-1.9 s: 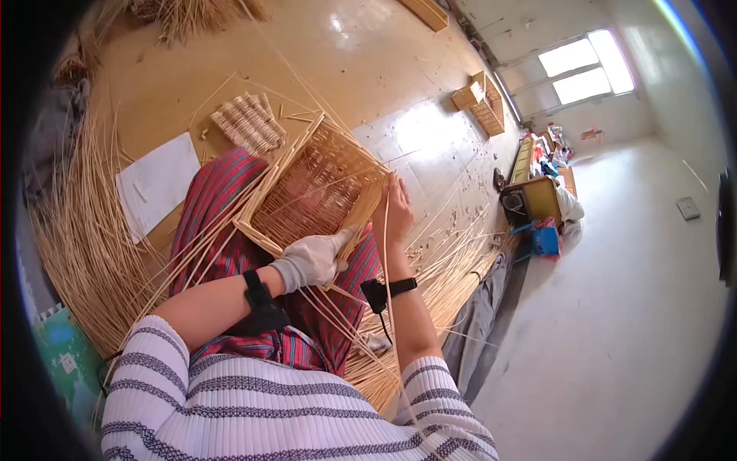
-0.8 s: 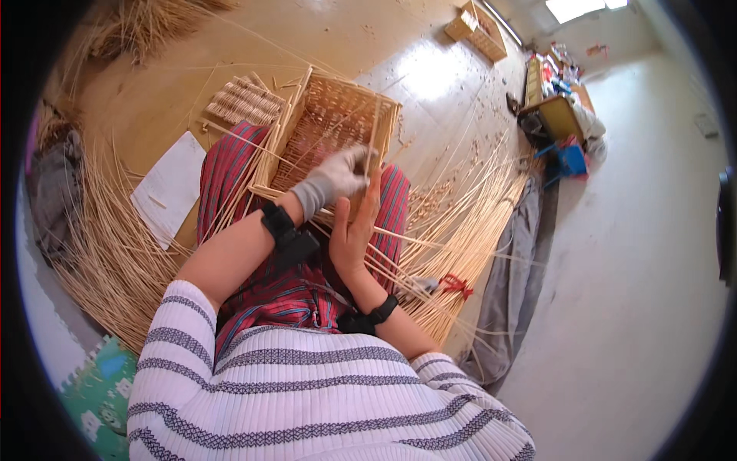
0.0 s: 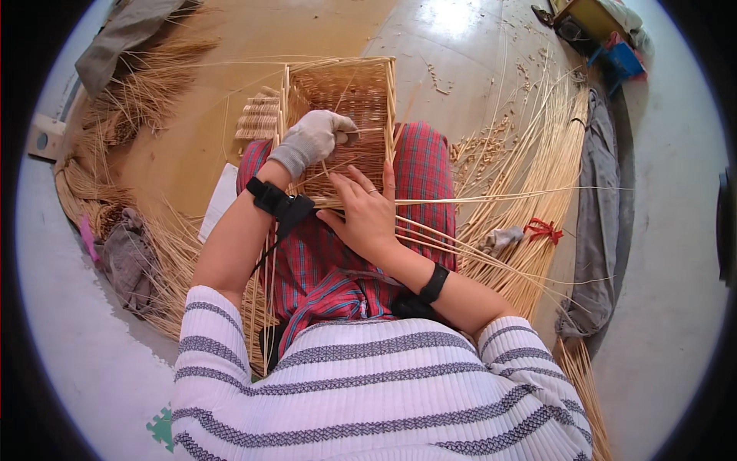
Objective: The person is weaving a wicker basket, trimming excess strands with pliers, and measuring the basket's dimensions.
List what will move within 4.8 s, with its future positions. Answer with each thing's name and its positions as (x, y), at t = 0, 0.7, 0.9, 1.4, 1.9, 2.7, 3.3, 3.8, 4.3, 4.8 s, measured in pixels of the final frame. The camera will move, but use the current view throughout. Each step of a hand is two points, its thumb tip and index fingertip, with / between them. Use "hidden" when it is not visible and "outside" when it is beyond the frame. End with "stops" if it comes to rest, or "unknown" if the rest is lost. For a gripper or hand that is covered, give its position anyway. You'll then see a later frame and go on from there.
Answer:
left hand: (336, 137)/(354, 132) (374, 144)/(381, 140) (370, 141)/(374, 132) (330, 133)/(340, 141) (355, 161)/(370, 156) (349, 193)/(355, 182) (379, 214)/(377, 161) (375, 205)/(387, 170) (382, 211)/(377, 164) (378, 219)/(367, 167)
right hand: (323, 212)/(336, 174) (324, 206)/(338, 172) (336, 192)/(348, 156) (446, 89)/(448, 84) (570, 172)/(523, 184) (572, 273)/(532, 260) (399, 181)/(411, 178) (384, 187)/(394, 188) (421, 228)/(421, 221) (407, 155)/(412, 151)

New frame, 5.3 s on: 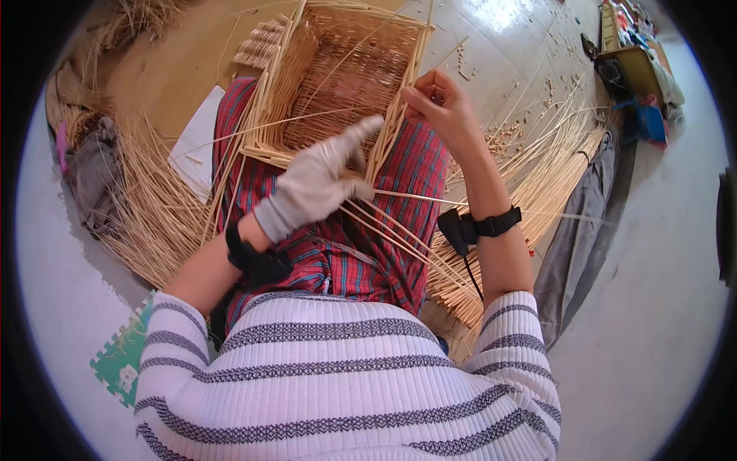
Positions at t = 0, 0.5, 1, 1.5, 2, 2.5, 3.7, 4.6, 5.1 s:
rectangular wicker basket: (339, 86) (334, 92) (339, 91) (338, 90) (341, 91) (338, 90) (346, 83) (336, 76) (324, 71)
long wicker strand: hidden hidden hidden hidden hidden hidden (566, 195) (565, 200) (535, 174)
left hand: (367, 177)/(376, 111) (407, 109)/(398, 57) (401, 117)/(397, 61) (404, 117)/(396, 64) (409, 119)/(399, 66) (421, 73)/(419, 78) (416, 103)/(417, 84) (402, 74)/(413, 66) (414, 103)/(427, 104)
right hand: (403, 87)/(412, 91) (379, 136)/(405, 138) (409, 106)/(417, 94) (410, 81)/(415, 53) (429, 73)/(452, 77) (427, 90)/(426, 74) (531, 97)/(525, 94) (393, 270)/(394, 270) (567, 185)/(562, 179)

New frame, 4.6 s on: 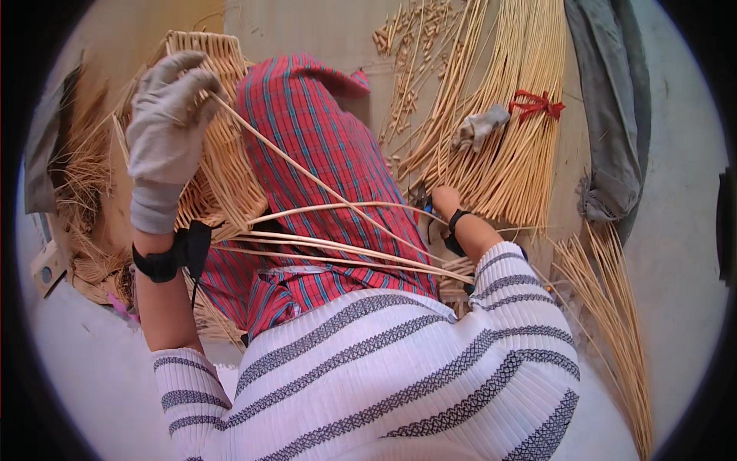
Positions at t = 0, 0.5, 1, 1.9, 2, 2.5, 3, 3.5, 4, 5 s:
rectangular wicker basket: (198, 133) (193, 133) (215, 141) (201, 152) (197, 154) (197, 154) (197, 154) (197, 154) (175, 170) (189, 160)
red-handled cutting pliers: hidden outside (329, 97) (249, 78) (270, 68) hidden hidden hidden hidden hidden
long wicker strand: (317, 181) (250, 169) (120, 74) (88, 134) (74, 170) (118, 199) (116, 205) (107, 161) stops
left hand: (211, 95)/(209, 81) (252, 96)/(264, 83) (188, 24)/(195, 18) (152, 55)/(158, 45) (139, 76)/(144, 68) (208, 185)/(203, 159) (162, 136)/(168, 125) (208, 155)/(204, 147) (224, 104)/(222, 107) (196, 120)/(198, 120)
right hand: (436, 198)/(437, 197) (532, 15)/(522, 10) (327, 112)/(337, 67) (271, 95)/(269, 60) (283, 84)/(283, 52) (392, 113)/(399, 117) (364, 96)/(353, 94) (227, 84)/(223, 75) (240, 78)/(222, 80) (220, 113)/(229, 79)

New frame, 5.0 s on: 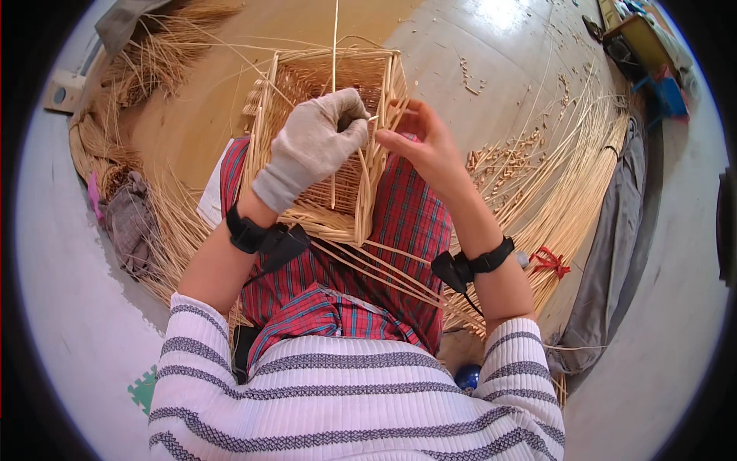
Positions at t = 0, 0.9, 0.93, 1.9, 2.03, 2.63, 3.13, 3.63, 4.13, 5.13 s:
rectangular wicker basket: (325, 144) (321, 143) (320, 142) (334, 136) (323, 138) (337, 150) (323, 153) (335, 160) stops
left hand: (364, 122)/(363, 123) (374, 119)/(367, 122) (373, 119)/(366, 122) (414, 143)/(404, 134) (410, 148)/(397, 140) (432, 171)/(411, 144) (394, 143)/(388, 146) (414, 134)/(405, 89) (407, 145)/(389, 85) (408, 138)/(388, 86)
right hand: (380, 134)/(396, 113) (372, 133)/(386, 113) (373, 133)/(386, 113) (372, 215)/(391, 212) (372, 219)/(393, 216) (383, 226)/(416, 218) (415, 156)/(417, 170) (417, 109)/(416, 110) (358, 212)/(392, 186) (403, 108)/(405, 93)

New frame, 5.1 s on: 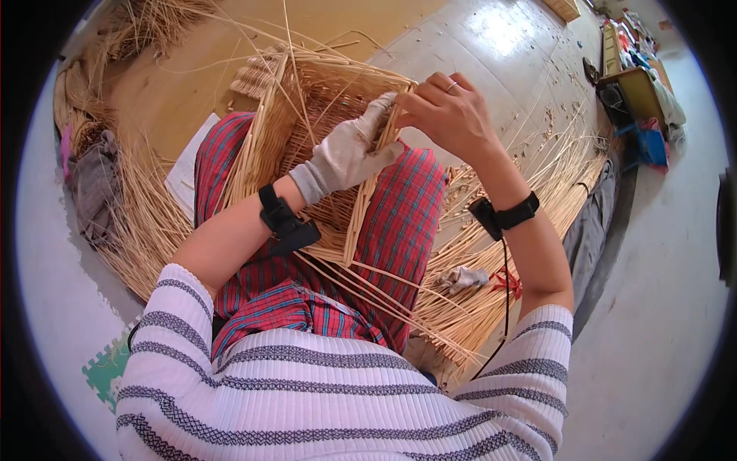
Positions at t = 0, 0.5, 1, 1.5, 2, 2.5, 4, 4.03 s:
rectangular wicker basket: (320, 156) (319, 145) (322, 135) (322, 139) (320, 144) (325, 146) (312, 153) (313, 152)
left hand: (400, 148)/(390, 93) (399, 134)/(398, 121) (411, 137)/(403, 132) (410, 141)/(401, 134) (415, 127)/(413, 121) (399, 124)/(393, 113) (379, 114)/(376, 114) (380, 112)/(377, 112)
right hand: (400, 118)/(406, 104) (416, 129)/(427, 126) (434, 126)/(444, 122) (425, 142)/(436, 147) (424, 129)/(422, 122) (404, 130)/(414, 86) (374, 128)/(395, 86) (374, 128)/(395, 85)

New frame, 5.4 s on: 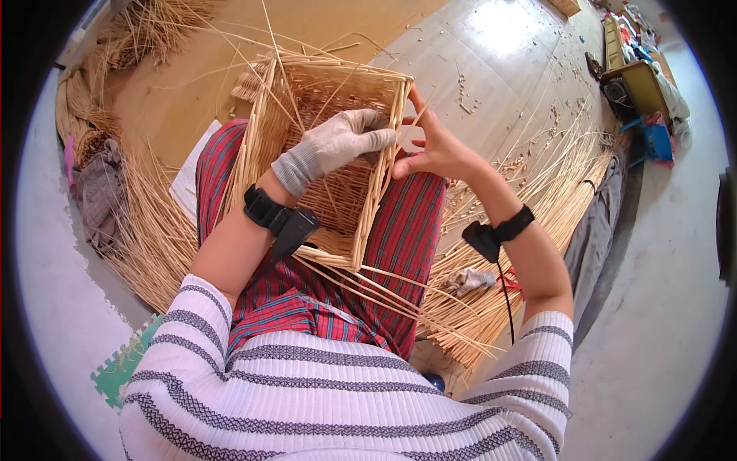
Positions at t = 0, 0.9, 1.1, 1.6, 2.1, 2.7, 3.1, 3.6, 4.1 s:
left hand: (397, 130)/(402, 131) (395, 150)/(394, 131) (391, 143)/(389, 124) (418, 99)/(402, 83) (412, 117)/(394, 85) (404, 113)/(397, 78) (413, 115)/(408, 102) (419, 116)/(403, 94) (430, 113)/(404, 93)
right hand: (392, 176)/(410, 85) (354, 210)/(379, 191) (353, 202)/(373, 180) (423, 71)/(418, 84) (414, 79)/(413, 67) (421, 92)/(438, 91) (423, 93)/(414, 87) (428, 88)/(422, 91) (428, 82)/(429, 92)

